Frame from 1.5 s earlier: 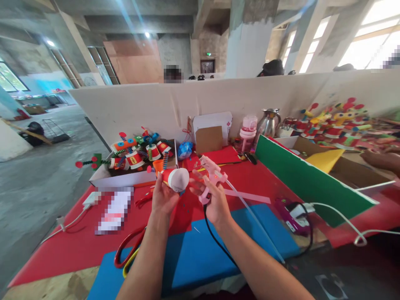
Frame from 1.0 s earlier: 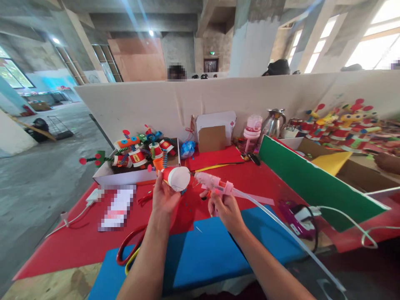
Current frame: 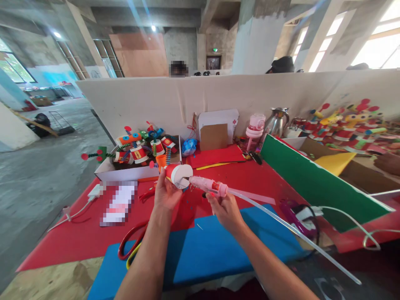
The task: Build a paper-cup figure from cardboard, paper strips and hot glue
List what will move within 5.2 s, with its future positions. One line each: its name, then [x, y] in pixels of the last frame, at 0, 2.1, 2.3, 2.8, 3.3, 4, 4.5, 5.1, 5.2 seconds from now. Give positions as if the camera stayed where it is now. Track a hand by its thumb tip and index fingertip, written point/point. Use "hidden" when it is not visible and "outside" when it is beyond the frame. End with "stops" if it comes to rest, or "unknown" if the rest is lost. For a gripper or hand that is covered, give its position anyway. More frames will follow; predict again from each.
right hand: [206, 192]/[204, 200] [208, 185]/[207, 196] [209, 187]/[213, 202] [207, 189]/[213, 204] [209, 187]/[211, 201] [208, 188]/[210, 201] unknown

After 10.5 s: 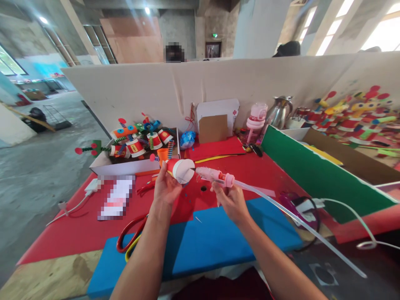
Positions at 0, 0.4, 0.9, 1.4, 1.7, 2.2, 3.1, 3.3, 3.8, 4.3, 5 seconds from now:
pink hot glue gun: [218, 177] [218, 176] [218, 175] [217, 176] [217, 179] [217, 178] [241, 174] [240, 173] [242, 174] [248, 177] [248, 177]
small red paper tube: [204, 190] [204, 190] [204, 190] [204, 190] [204, 190] [204, 190] [204, 190] [204, 190] [204, 190] [204, 190] [201, 170]
right hand: [213, 181]/[216, 195] [210, 181]/[221, 198] [210, 180]/[222, 199] [210, 180]/[222, 199] [210, 183]/[220, 201] [211, 182]/[215, 199] [234, 169]/[234, 176] [235, 167]/[236, 172] [241, 173]/[244, 185] [227, 175]/[225, 175] [198, 174]/[201, 165]

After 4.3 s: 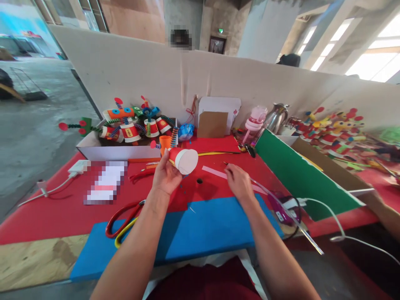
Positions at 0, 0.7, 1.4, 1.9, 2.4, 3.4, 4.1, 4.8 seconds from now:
small red paper tube: [199, 182] [204, 162] [207, 162] [214, 168] [215, 164] [203, 164] stops
left hand: [167, 148]/[175, 147] [162, 148]/[173, 144] [167, 148]/[174, 146] [165, 149]/[173, 148] [166, 148]/[174, 148] [171, 150]/[173, 147] [175, 150]/[175, 149] [175, 151]/[176, 151]
right hand: [224, 171]/[221, 170] [200, 165]/[202, 158] [207, 163]/[205, 159] [203, 167]/[208, 166] [204, 164]/[204, 159] [199, 167]/[199, 159] stops

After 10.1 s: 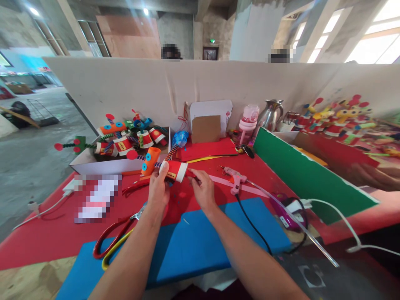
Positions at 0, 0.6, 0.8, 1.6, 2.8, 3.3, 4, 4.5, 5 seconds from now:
paper-cup figure with orange head: [172, 169] [172, 169] [171, 168] [129, 125] [161, 132] stops
left hand: [169, 162]/[168, 163] [169, 162]/[168, 164] [168, 161]/[167, 162] [138, 123]/[128, 123] [168, 134]/[160, 128] [166, 137]/[160, 132] [164, 140]/[157, 135] [154, 139]/[149, 130] [190, 174]/[192, 181]
right hand: [192, 178]/[186, 169] [192, 178]/[186, 169] [191, 177]/[186, 168] [185, 179]/[178, 178] [179, 183]/[173, 188] [177, 184]/[172, 190] [177, 184]/[172, 190] [178, 183]/[172, 190] [183, 181]/[185, 190]

